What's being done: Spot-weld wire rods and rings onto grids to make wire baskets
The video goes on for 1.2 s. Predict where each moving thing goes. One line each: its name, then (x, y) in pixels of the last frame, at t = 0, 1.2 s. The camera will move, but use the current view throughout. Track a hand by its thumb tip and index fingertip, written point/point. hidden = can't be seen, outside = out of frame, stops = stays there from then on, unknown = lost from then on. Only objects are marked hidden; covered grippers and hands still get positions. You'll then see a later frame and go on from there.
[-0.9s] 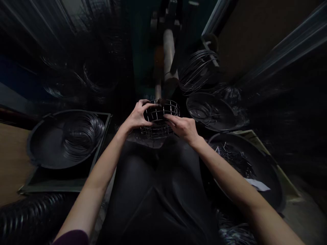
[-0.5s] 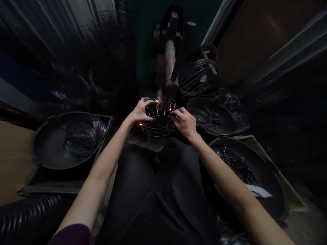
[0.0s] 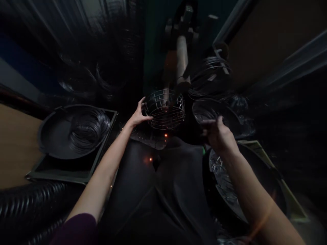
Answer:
round wire basket: (164, 110) (168, 121)
left hand: (154, 117)/(145, 96) (163, 127)/(165, 112)
right hand: (214, 116)/(197, 126) (172, 126)/(167, 118)

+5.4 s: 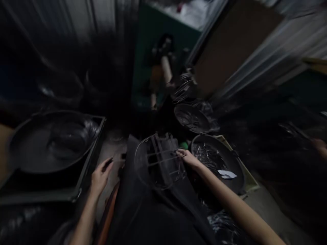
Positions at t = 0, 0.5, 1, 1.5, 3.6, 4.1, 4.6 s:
round wire basket: hidden (160, 152) (174, 149) (161, 152) stops
large wire ring: hidden (190, 85) (178, 117) (161, 151) hidden hidden hidden
thin wire ring: hidden hidden hidden hidden (80, 139) (78, 138) (74, 136)
left hand: (114, 164)/(115, 159) (151, 142)/(149, 137) (173, 121)/(172, 119) (145, 142)/(143, 137) (87, 146)/(85, 146) (92, 143)/(88, 143) (68, 140)/(64, 140)

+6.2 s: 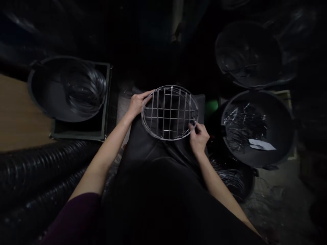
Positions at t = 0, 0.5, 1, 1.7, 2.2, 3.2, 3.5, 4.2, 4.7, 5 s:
round wire basket: (170, 113) (170, 111) (170, 113) (170, 112) (173, 110) hidden hidden (176, 102) (176, 90) (176, 74)
short wire rod: hidden hidden hidden hidden hidden hidden (245, 114) (208, 120) (175, 96) (174, 82)
right hand: (191, 125)/(191, 120) (173, 137)/(187, 125) (197, 116)/(196, 108) (192, 123)/(193, 116) (176, 141)/(194, 120) (234, 115)/(233, 117) (241, 115)/(240, 111) (219, 118)/(217, 118) (177, 104)/(174, 94) (179, 89)/(171, 82)

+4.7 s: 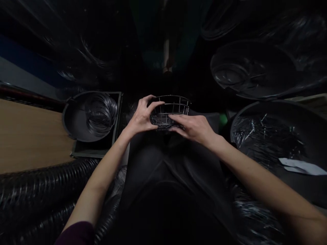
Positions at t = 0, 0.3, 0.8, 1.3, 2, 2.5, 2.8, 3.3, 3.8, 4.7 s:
round wire basket: (169, 113) (167, 101) (165, 88) (165, 83) (164, 87) (163, 82) (164, 79) (162, 74) (157, 80) (166, 91)
short wire rod: (169, 118) (165, 107) (166, 88) (165, 82) (169, 85) hidden hidden hidden hidden hidden
short wire rod: hidden hidden hidden hidden hidden hidden hidden hidden (195, 137) (167, 89)
left hand: (161, 126)/(163, 104) (157, 116)/(157, 91) (156, 102)/(157, 76) (156, 95)/(157, 69) (156, 94)/(156, 71) (157, 86)/(156, 63) (156, 80)/(156, 56) (155, 78)/(151, 48) (145, 94)/(127, 70) (162, 100)/(160, 78)
right hand: (172, 125)/(168, 117) (170, 113)/(163, 108) (170, 98)/(163, 95) (169, 90)/(163, 86) (174, 83)/(179, 87) (174, 73)/(180, 77) (174, 63)/(179, 69) (183, 59)/(182, 63) (197, 136)/(194, 137) (170, 96)/(166, 93)

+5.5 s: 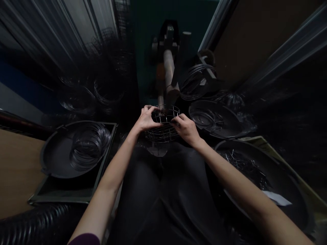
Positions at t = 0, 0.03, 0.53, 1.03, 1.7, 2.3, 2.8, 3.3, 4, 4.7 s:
round wire basket: (162, 124) (162, 123) (161, 119) (164, 118) (161, 123) (162, 137) (160, 136) (166, 138) (165, 133) (165, 131)
short wire rod: hidden hidden hidden hidden (239, 169) (239, 172) (225, 181) (210, 157) (166, 133) (167, 130)
left hand: (161, 126)/(160, 113) (161, 126)/(159, 112) (160, 119)/(157, 103) (151, 129)/(139, 110) (150, 137)/(140, 113) (157, 145)/(150, 123) (155, 144)/(152, 125) (161, 145)/(161, 129) (159, 142)/(160, 125) (160, 138)/(160, 123)
right hand: (171, 124)/(170, 123) (171, 123)/(170, 123) (177, 118)/(177, 116) (215, 172)/(221, 180) (237, 172)/(235, 168) (234, 171)/(236, 169) (222, 180)/(223, 181) (207, 159)/(207, 154) (170, 139)/(164, 134) (174, 136)/(165, 133)

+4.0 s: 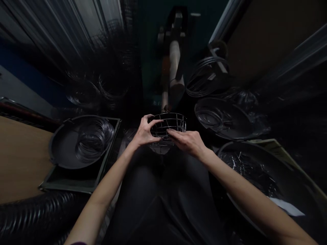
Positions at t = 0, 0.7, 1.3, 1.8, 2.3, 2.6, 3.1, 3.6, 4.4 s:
round wire basket: (167, 130) (167, 128) (167, 125) (164, 118) (164, 114) (160, 117) (164, 133) (168, 128) (166, 124)
short wire rod: (168, 130) (169, 127) (171, 120) hidden hidden hidden hidden hidden hidden
short wire rod: hidden hidden hidden hidden hidden (193, 171) (165, 135) (169, 127) (167, 119)
left hand: (160, 139)/(162, 122) (161, 136)/(162, 119) (161, 129)/(161, 112) (161, 118)/(160, 102) (152, 128)/(142, 105) (152, 129)/(139, 108) (157, 141)/(161, 125) (160, 134)/(164, 119) (160, 129)/(163, 113)
right hand: (172, 137)/(166, 131) (176, 134)/(168, 130) (175, 125)/(171, 122) (174, 113)/(173, 113) (195, 156)/(191, 162) (194, 170)/(191, 168) (165, 138)/(166, 135) (172, 134)/(168, 130) (171, 128)/(167, 123)

